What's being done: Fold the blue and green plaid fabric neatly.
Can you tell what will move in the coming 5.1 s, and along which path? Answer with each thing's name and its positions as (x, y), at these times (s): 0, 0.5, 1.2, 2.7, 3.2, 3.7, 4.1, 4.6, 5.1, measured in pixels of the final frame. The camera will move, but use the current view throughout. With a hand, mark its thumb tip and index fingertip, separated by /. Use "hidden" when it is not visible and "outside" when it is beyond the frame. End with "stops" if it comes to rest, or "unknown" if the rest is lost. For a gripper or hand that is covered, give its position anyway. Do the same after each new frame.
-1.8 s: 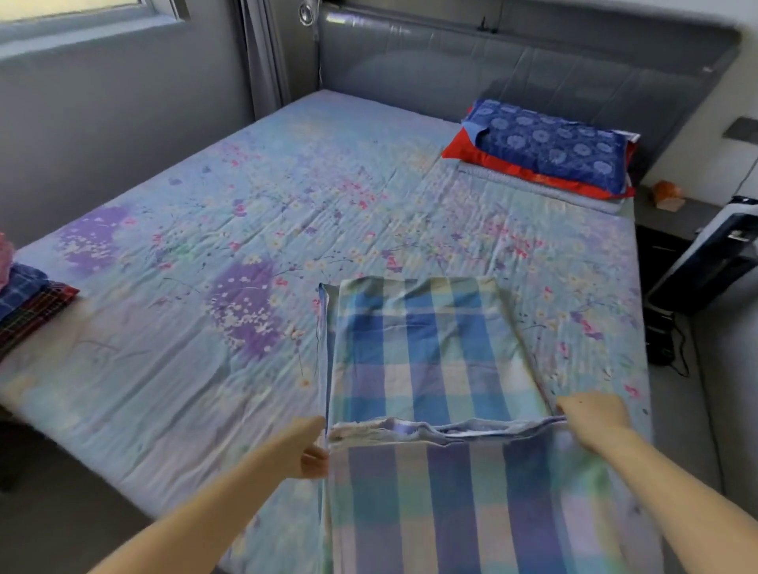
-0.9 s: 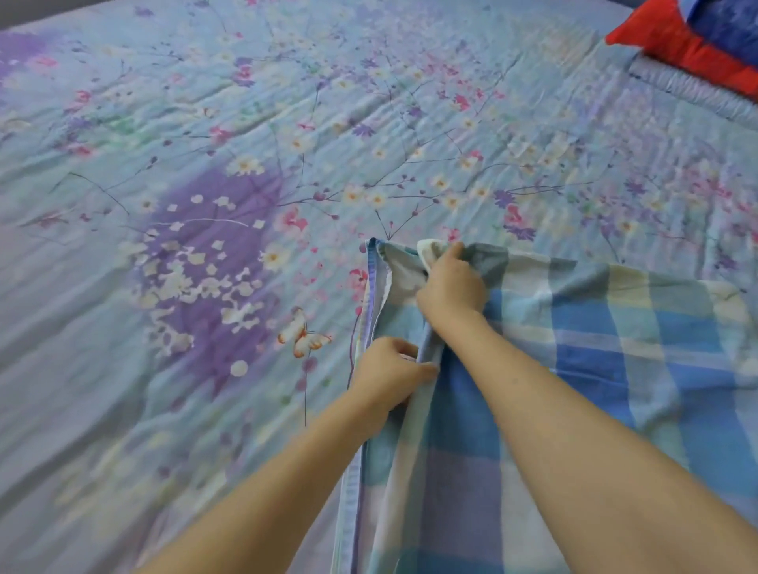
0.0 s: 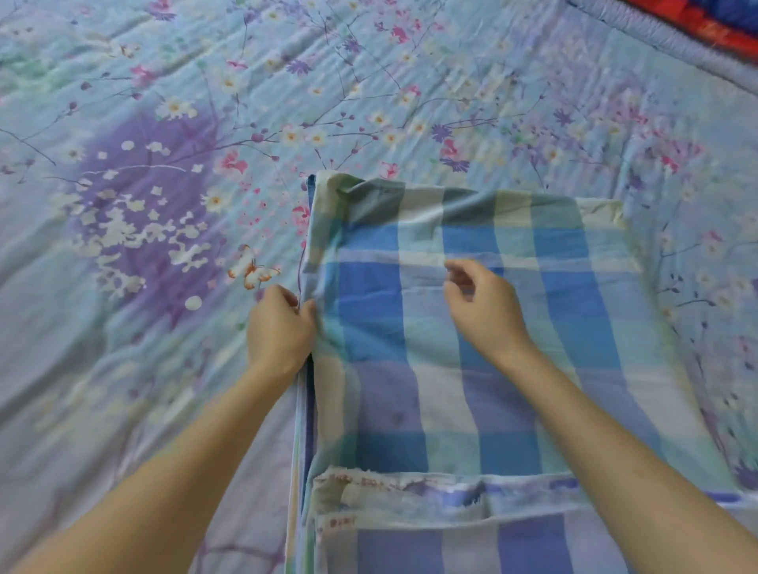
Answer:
blue and green plaid fabric: (486, 402) (506, 463) (496, 385) outside (484, 414) (442, 408) (422, 397) (471, 392) (374, 375)
left hand: (307, 297)/(293, 301) (383, 534)/(364, 525) (331, 180)/(310, 142) outside (288, 280)/(285, 288) (467, 332)/(462, 293) (521, 482)/(497, 421) (500, 455)/(498, 424) (295, 366)/(289, 390)
right hand: (447, 285)/(443, 266) (708, 548)/(699, 528) (676, 190)/(672, 148) outside outside (522, 358)/(526, 331) (693, 496)/(701, 500) (703, 498)/(702, 448) (226, 521)/(266, 409)

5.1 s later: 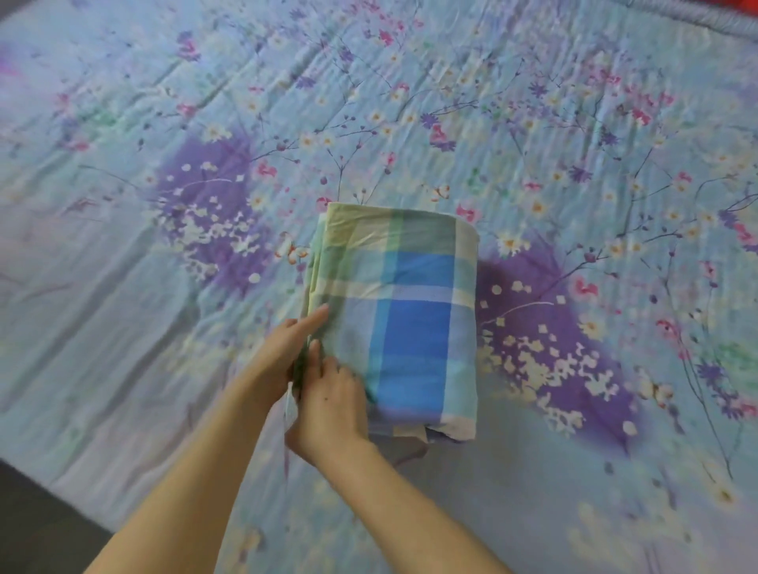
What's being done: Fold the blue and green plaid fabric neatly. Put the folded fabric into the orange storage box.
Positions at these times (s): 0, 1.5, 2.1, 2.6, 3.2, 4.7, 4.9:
blue and green plaid fabric: (394, 322) (354, 428) (49, 374) (34, 294) (31, 312) stops
left hand: (336, 305)/(332, 328) (221, 447)/(224, 456) outside outside outside unknown
right hand: (303, 409)/(319, 339) (441, 435)/(451, 434) (27, 430)/(69, 395) outside outside unknown

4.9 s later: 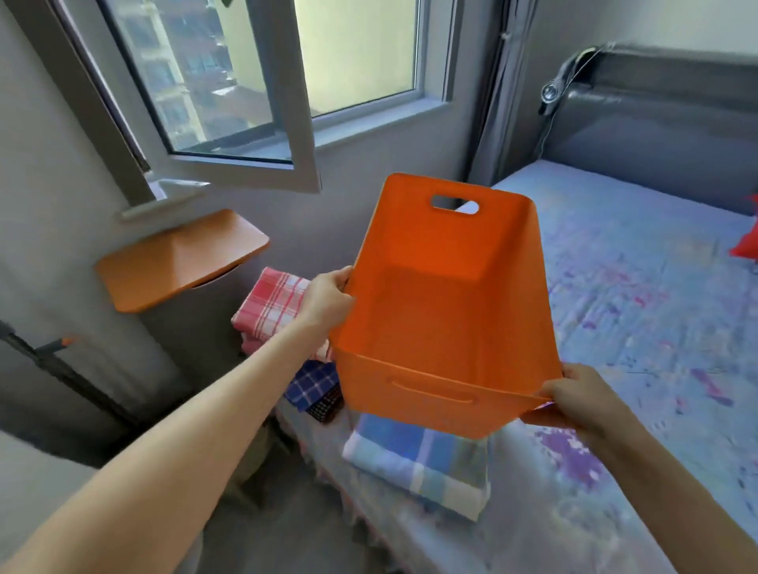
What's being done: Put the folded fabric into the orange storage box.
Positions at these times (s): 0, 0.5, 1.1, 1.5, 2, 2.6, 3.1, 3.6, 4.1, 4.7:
blue and green plaid fabric: (420, 462) (420, 462) (420, 462) (416, 453) (414, 460) (434, 383) (453, 234) (396, 231) (403, 299) (415, 319)
orange storage box: (448, 308) (442, 257) (402, 264) stops
left hand: (360, 290)/(363, 263) (375, 255)/(384, 242) (351, 259)/(365, 250) (370, 250)/(379, 239) (420, 281)/(430, 278) (435, 343)/(500, 317) (419, 196)/(455, 146) (385, 192)/(391, 188) (414, 240)/(416, 238) (406, 294)/(411, 281)
right hand: (539, 398)/(519, 383) (477, 333)/(470, 319) (406, 326)/(403, 317) (450, 423)/(473, 436) (453, 446)/(460, 470) (453, 382)/(464, 360) (475, 186)/(477, 178) (419, 206)/(423, 197) (439, 270)/(449, 266) (407, 319)/(431, 299)

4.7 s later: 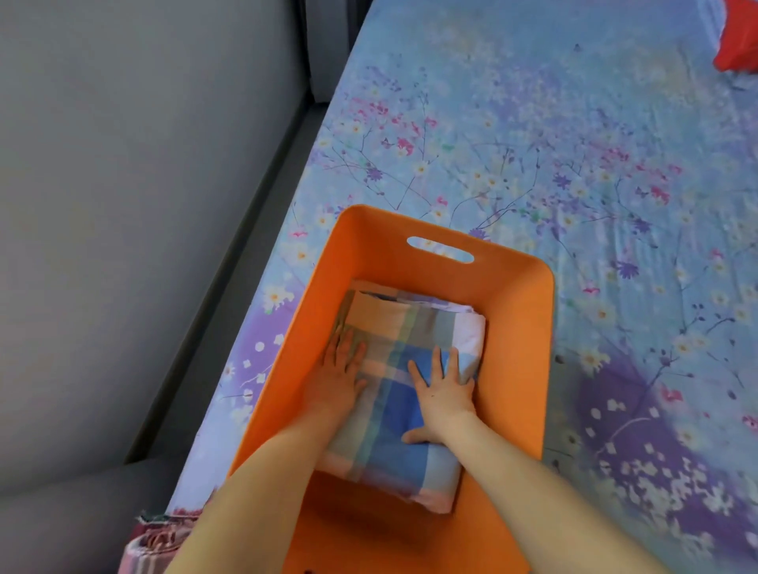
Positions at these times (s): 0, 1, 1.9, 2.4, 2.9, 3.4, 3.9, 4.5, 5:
blue and green plaid fabric: (397, 396) (392, 441) (392, 441) (392, 441) (392, 441) (392, 441) (392, 441) (392, 441) hidden
red and white plaid fabric: hidden outside outside (424, 342) (412, 329) (418, 347) stops
pink checked fabric: outside outside outside outside outside outside outside outside (404, 527)
left hand: (364, 370)/(359, 332) outside outside (343, 324)/(332, 309) (371, 346)/(366, 315) (265, 479)/(289, 468) outside outside (273, 514)/(264, 486)
right hand: (402, 437)/(414, 355) outside outside (485, 400)/(493, 380) (445, 367)/(451, 326) outside/(369, 567) outside outside outside

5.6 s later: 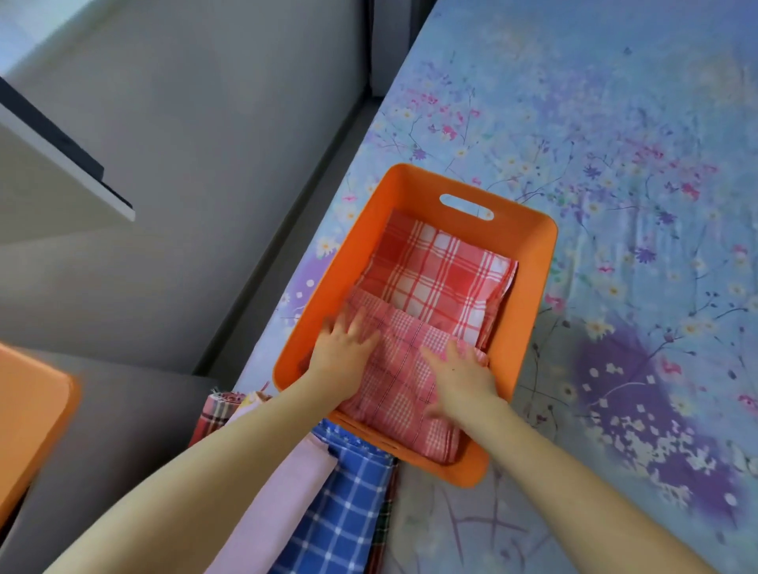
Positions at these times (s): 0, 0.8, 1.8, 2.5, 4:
pink checked fabric: (403, 373) (426, 351) stops
pale pink floral fabric: (272, 503) (232, 511) (199, 461) (398, 374) (401, 367)
blue and white checked fabric: (338, 509) (338, 509) (338, 509) (338, 509) (306, 521)
left hand: (359, 363)/(379, 322) (208, 374)/(220, 361) (76, 507)/(94, 498) (340, 349)/(349, 337) (257, 557)/(326, 447)
right hand: (429, 408)/(429, 340) (302, 479)/(307, 463) (239, 561)/(244, 504) (443, 395)/(449, 364) outside/(282, 546)

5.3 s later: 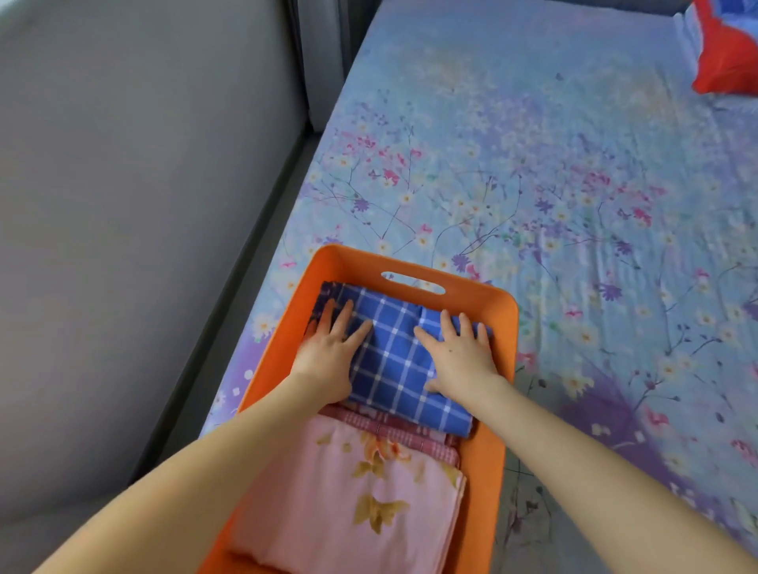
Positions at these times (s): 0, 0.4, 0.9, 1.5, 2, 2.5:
blue and white checked fabric: (397, 361) (395, 357) (403, 347) stops
red and pink tartan fabric with black stripes: outside outside outside outside outside (356, 502)
left hand: (346, 371)/(371, 312) (348, 364)/(373, 321) (126, 539)/(154, 515) outside outside (216, 483)/(211, 449)
right hand: (426, 376)/(419, 315) (416, 398)/(418, 325) outside outside/(213, 565) outside outside

